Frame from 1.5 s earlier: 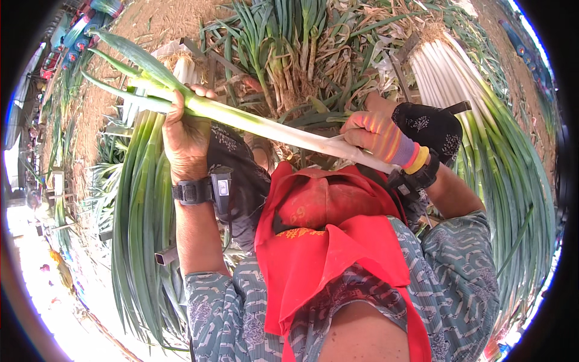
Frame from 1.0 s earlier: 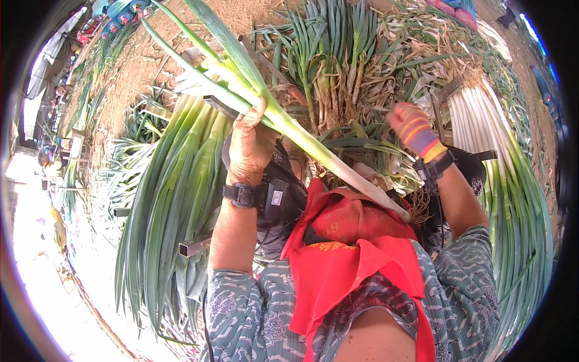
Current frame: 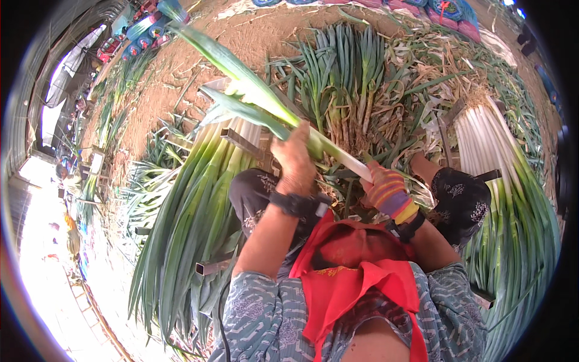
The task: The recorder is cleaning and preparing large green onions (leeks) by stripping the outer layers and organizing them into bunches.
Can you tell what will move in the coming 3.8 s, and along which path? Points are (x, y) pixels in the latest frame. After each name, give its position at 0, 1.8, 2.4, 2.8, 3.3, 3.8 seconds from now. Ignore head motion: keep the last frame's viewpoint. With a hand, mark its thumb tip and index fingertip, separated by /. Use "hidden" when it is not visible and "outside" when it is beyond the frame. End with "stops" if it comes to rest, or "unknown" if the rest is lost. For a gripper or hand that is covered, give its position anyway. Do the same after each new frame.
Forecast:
large green onion: (294, 122) (304, 174) (312, 179) (315, 177) (308, 179) (299, 182)
left hand: (303, 124)/(300, 126) (254, 136)/(261, 118) (250, 129)/(265, 113) (246, 129)/(267, 116) (248, 127)/(264, 120) (235, 136)/(252, 130)
right hand: (367, 179)/(371, 172) (348, 203)/(354, 196) (358, 223)/(360, 201) (364, 218)/(371, 207) (363, 203)/(361, 210) (353, 210)/(351, 213)

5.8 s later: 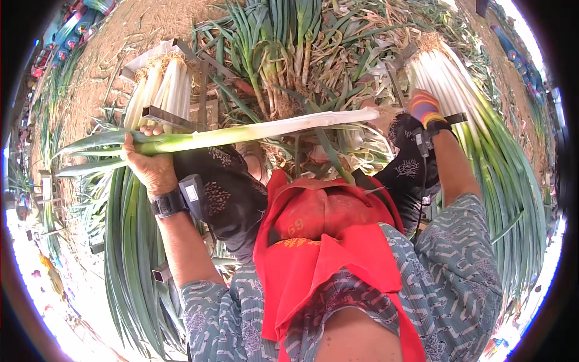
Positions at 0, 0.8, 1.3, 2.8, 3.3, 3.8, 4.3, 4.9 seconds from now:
large green onion: (222, 137) (207, 139) (216, 144) (116, 175) (148, 161) (159, 159) (166, 102) hidden
left hand: (129, 133)/(139, 131) (136, 136)/(145, 133) (131, 142)/(141, 139) (93, 232)/(99, 219) (144, 175)/(140, 167) (155, 177)/(153, 175) (178, 67)/(184, 69) (283, 155)/(281, 166)
right hand: (409, 102)/(414, 103) (305, 134)/(314, 113) (332, 83)/(335, 93) (152, 103)/(147, 100) (164, 100)/(161, 96) (202, 93)/(200, 90) (281, 165)/(281, 161) (331, 136)/(340, 116)

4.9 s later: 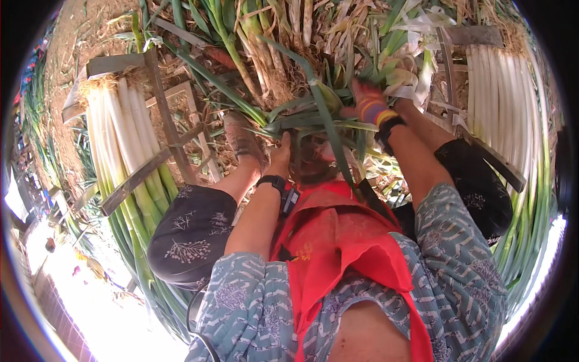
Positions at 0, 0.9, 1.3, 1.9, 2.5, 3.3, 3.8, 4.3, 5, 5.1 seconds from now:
bundle of onion leaves and peelings: (326, 113) (483, 57) outside outside hidden hidden hidden hidden hidden hidden
handful of onion leaf scraps: hidden hidden hidden hidden (377, 37) (379, 54) (355, 39) (327, 16) hidden hidden

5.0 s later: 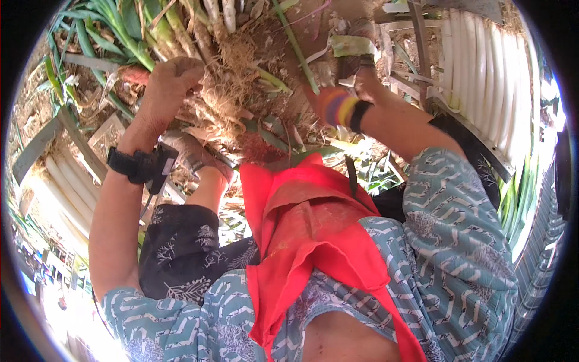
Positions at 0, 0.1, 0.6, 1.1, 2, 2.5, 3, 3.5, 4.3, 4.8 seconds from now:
large green onion: hidden hidden hidden hidden outside outside outside outside outside (101, 243)
handful of green leaf strips: hidden hidden hidden (291, 133) (308, 50) (307, 38) hidden hidden hidden hidden
left hand: (200, 68)/(201, 68) (195, 73)/(196, 71) (161, 86)/(164, 84) (151, 96)/(151, 93) (169, 82)/(170, 83) (172, 72)/(172, 79) (169, 66)/(170, 68) (172, 81)/(173, 81) (183, 80)/(184, 77) (84, 108)/(101, 94)
right hand: (320, 119)/(307, 84) (336, 146)/(316, 108) (300, 80)/(299, 72) (283, 108)/(288, 96) (312, 85)/(317, 82) (309, 41)/(312, 35) outside unknown

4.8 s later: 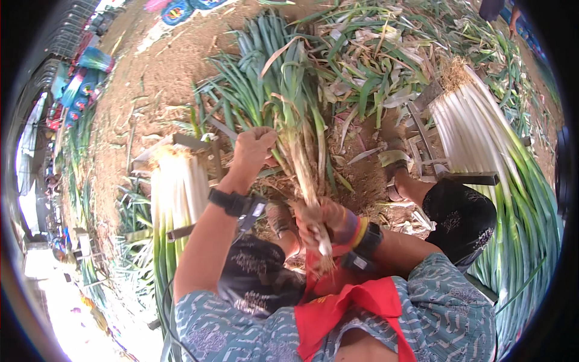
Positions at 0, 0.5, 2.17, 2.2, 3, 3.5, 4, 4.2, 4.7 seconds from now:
large green onion: (295, 140) (301, 178) (233, 183) (234, 181) (261, 101) (242, 209) (253, 231) (243, 243) (254, 245)
left hand: (275, 132)/(276, 135) (273, 141)/(274, 141) (241, 231)/(222, 204) (239, 230)/(221, 202) (329, 254)/(322, 239) (261, 233)/(256, 215) (266, 269)/(260, 254) (246, 271)/(240, 256) (230, 292)/(253, 275)
right hand: (307, 208)/(310, 217) (350, 272)/(356, 267) (312, 245)/(312, 225) (309, 243)/(309, 225) (355, 200)/(353, 186) (327, 218)/(331, 194) (331, 188)/(326, 179) (318, 233)/(318, 221) (319, 241)/(325, 237)

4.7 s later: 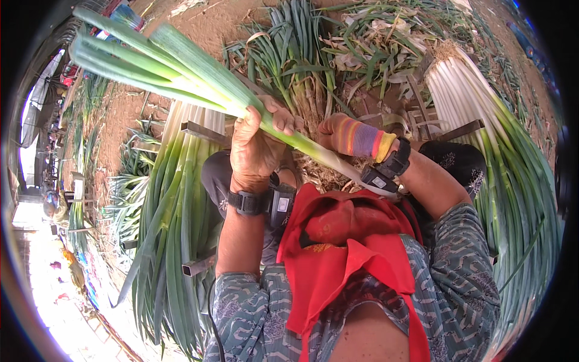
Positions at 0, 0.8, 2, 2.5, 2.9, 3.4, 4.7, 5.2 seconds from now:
large green onion: (267, 122) (189, 134) (213, 74) (195, 77) (243, 69) (363, 47) (518, 132) (525, 132)
left hand: (248, 107)/(269, 106) (125, 124)/(143, 128) (222, 46)/(235, 64) (204, 35)/(221, 53) (278, 66)/(278, 76) (359, 87)/(361, 81) (461, 105)/(462, 100) (499, 112)/(499, 106)
right hand: (322, 144)/(328, 144) (382, 129)/(374, 115) (346, 155)/(332, 139) (329, 148)/(323, 131) (374, 152)/(372, 150) (376, 94)/(376, 85) (521, 141)/(519, 139) (527, 137)/(524, 141)

